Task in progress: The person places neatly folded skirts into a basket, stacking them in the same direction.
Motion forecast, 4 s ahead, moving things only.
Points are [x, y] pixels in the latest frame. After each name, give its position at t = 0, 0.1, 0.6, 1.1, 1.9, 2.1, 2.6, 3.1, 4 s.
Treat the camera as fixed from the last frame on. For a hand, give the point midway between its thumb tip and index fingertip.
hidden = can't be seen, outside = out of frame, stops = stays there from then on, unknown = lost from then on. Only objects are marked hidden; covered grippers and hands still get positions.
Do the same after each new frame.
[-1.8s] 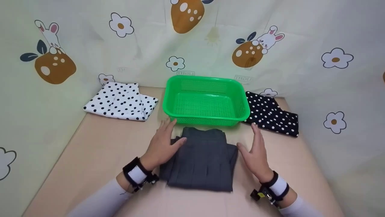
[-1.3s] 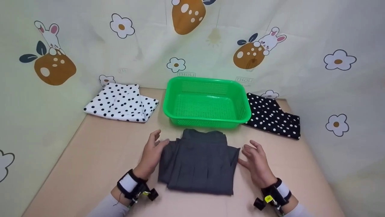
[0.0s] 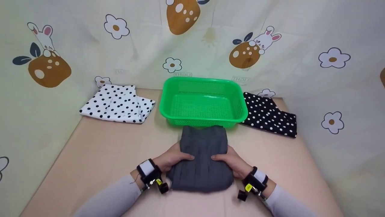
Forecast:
folded dark gray pleated skirt: [203, 158] [202, 159] [204, 159] [208, 142] [206, 96] [206, 99] [205, 99] [203, 97] [200, 105]
left hand: [192, 151] [191, 152] [191, 151] [193, 134] [185, 90] [185, 91] [182, 91] [180, 87] [188, 90]
right hand: [209, 153] [210, 153] [212, 154] [219, 137] [227, 95] [229, 98] [225, 99] [227, 97] [238, 95]

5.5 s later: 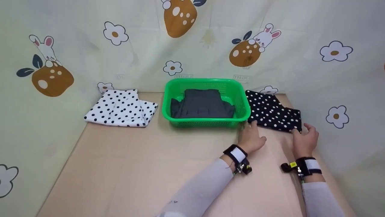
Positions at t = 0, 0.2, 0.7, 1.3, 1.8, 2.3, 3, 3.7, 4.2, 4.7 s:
folded black skirt with white polka dots: [271, 113] [271, 113] [272, 112] [274, 116] [276, 131] [270, 151] [226, 157] [205, 155] stops
left hand: [257, 130] [254, 128] [252, 125] [250, 128] [247, 137] [239, 161] [192, 172] [171, 171] [170, 146] [167, 148]
right hand: [298, 128] [298, 128] [296, 129] [300, 134] [310, 151] [307, 169] [255, 175] [231, 169] [244, 146] [242, 150]

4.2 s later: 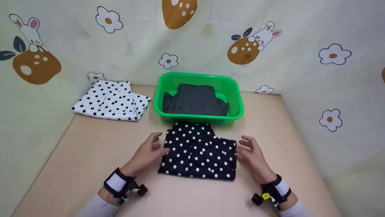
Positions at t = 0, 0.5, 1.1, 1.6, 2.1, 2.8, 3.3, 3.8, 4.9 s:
folded black skirt with white polka dots: [197, 153] [197, 153] [199, 155] [198, 156] [198, 156] [203, 148] [206, 124] [203, 94] [201, 97]
left hand: [162, 142] [159, 144] [165, 147] [174, 153] [172, 153] [171, 144] [173, 120] [174, 89] [169, 85]
right hand: [238, 145] [236, 149] [222, 154] [218, 155] [219, 156] [229, 146] [234, 122] [231, 97] [231, 92]

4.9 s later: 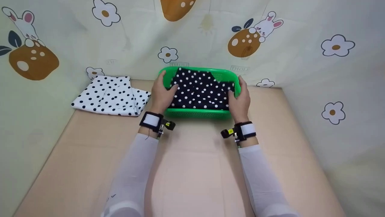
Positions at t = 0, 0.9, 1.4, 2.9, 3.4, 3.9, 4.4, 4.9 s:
folded white skirt with black polka dots: [111, 97] [111, 97] [111, 97] [112, 97] [113, 100] [116, 104] [117, 118] [124, 131]
left hand: [169, 79] [169, 77] [167, 81] [98, 108] [97, 115] [104, 125] [103, 139] [109, 153]
right hand: [232, 85] [225, 87] [206, 93] [144, 122] [145, 121] [145, 122] [144, 126] [150, 141]

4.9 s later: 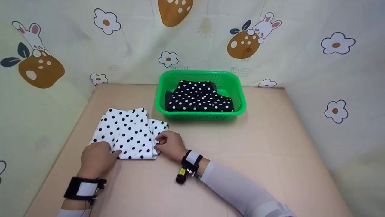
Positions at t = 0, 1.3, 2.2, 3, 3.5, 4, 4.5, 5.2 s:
folded white skirt with black polka dots: [128, 135] [202, 149] [202, 149] [203, 149] [205, 149] [204, 149] [210, 146] [205, 106]
left hand: [113, 157] [187, 171] [172, 140] [170, 140] [178, 147] [178, 148] [180, 142] [173, 102]
right hand: [153, 145] [233, 164] [238, 139] [239, 145] [227, 149] [226, 151] [235, 149] [231, 108]

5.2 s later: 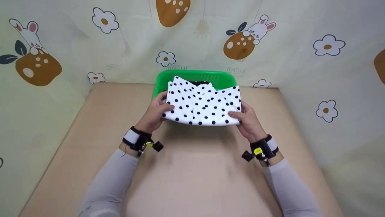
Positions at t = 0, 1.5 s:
folded white skirt with black polka dots: [201, 104] [195, 96]
left hand: [170, 100] [169, 84]
right hand: [227, 107] [225, 88]

